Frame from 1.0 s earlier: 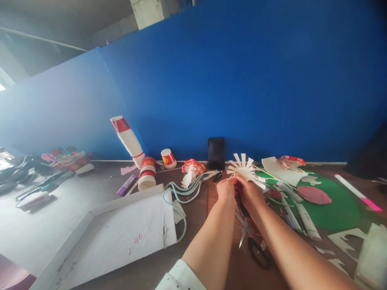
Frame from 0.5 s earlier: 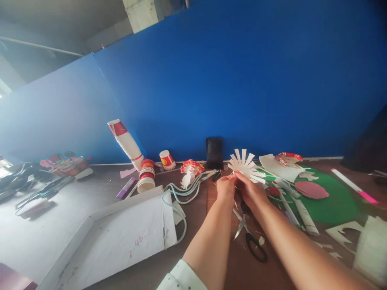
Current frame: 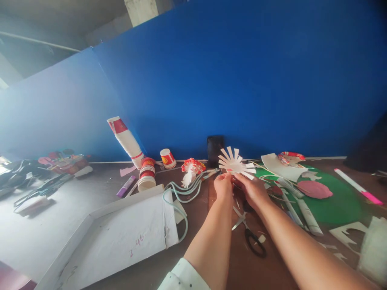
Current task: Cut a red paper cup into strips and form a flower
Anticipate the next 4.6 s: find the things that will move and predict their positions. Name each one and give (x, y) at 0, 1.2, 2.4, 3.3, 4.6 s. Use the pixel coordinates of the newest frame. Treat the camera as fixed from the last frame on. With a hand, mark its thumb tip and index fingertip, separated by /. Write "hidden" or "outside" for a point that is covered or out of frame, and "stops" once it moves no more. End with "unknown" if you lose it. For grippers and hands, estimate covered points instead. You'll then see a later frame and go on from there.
left hand: (232, 172)/(232, 175) (233, 172)/(231, 174) (236, 173)/(232, 175) (234, 171)/(234, 171) (239, 172)/(236, 177)

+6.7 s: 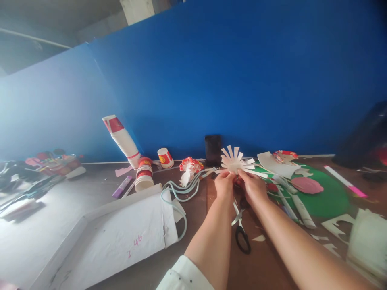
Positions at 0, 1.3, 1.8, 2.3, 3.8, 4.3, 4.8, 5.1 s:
red and white paper cup cut into strips: (234, 166) (239, 169) (241, 171) (240, 171) (239, 167) (233, 166) stops

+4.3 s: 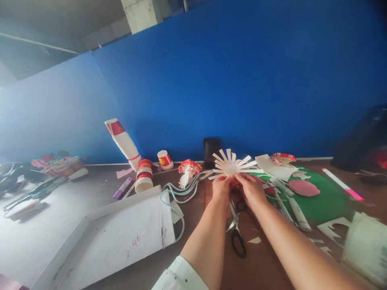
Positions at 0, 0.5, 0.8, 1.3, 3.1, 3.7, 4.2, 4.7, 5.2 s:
red and white paper cup cut into strips: (230, 168) (232, 169) (231, 167) (233, 168) (232, 168) (234, 168) (244, 171) (214, 167) (219, 182)
black-handled scissors: (236, 224) (236, 224) (236, 224) (236, 224) (236, 224) (236, 224) (236, 224) (237, 237) (269, 250)

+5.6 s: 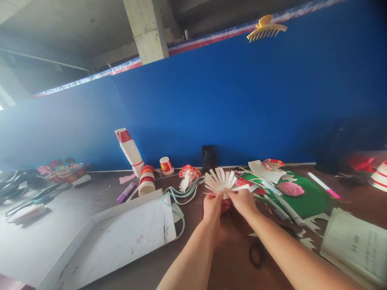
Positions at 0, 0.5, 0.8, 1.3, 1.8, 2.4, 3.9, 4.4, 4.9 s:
red and white paper cup cut into strips: (222, 187) (227, 188) (225, 190) (223, 189) (229, 190) (225, 207) stops
thin wooden stick: (250, 173) (250, 173) (250, 173) (250, 172) (257, 177) (248, 172) stops
left hand: (224, 190)/(219, 195) (224, 189)/(223, 194) (222, 187)/(221, 188) (214, 190)/(216, 182) (226, 187)/(225, 185) (228, 221)/(227, 213) (231, 224)/(229, 221) (229, 221)/(226, 220) (228, 219)/(227, 219)
right hand: (225, 188)/(229, 196) (229, 184)/(229, 187) (228, 184)/(229, 183) (249, 182)/(253, 172) (252, 183)/(252, 172) (233, 191)/(226, 188) (229, 210)/(218, 200) (231, 201)/(222, 192) (234, 229)/(226, 202)

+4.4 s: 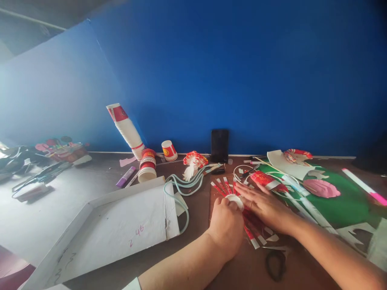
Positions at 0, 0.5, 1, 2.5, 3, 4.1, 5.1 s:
red and white paper cup cut into strips: (235, 203) (235, 202) (244, 204) (250, 206) (251, 206) (231, 143) (229, 158)
thin wooden stick: (267, 164) (267, 164) (267, 164) (267, 164) (267, 164) hidden (276, 156)
left hand: (241, 220)/(237, 218) (241, 217)/(238, 217) (251, 231)/(249, 220) (253, 215)/(251, 194) (251, 216)/(253, 200) (225, 151)/(224, 153) (223, 164)/(222, 164)
right hand: (246, 198)/(235, 186) (247, 229)/(239, 198) (248, 202)/(237, 184) (246, 227)/(252, 197) (251, 223)/(251, 197) (306, 159)/(297, 160) (276, 154)/(274, 155)

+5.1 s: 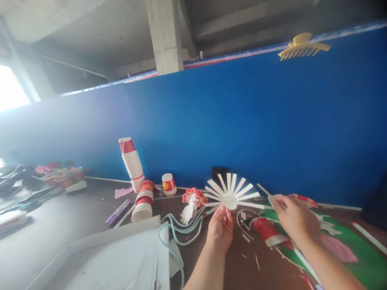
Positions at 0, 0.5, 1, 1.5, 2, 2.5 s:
red and white paper cup cut into strips: (229, 200) (224, 197) (230, 199) (226, 206) (217, 204) (219, 205)
thin wooden stick: (277, 202) (240, 217) (246, 234) (249, 248) (256, 246) (272, 254)
left hand: (224, 207)/(223, 206) (221, 204)/(219, 206) (227, 206)/(227, 209) (228, 206)/(232, 215) (220, 206)/(218, 204) (222, 206)/(220, 205)
right hand: (277, 201)/(276, 201) (239, 215)/(236, 215) (234, 210)/(233, 203) (234, 218)/(232, 211) (242, 211)/(238, 210) (247, 209)/(243, 202)

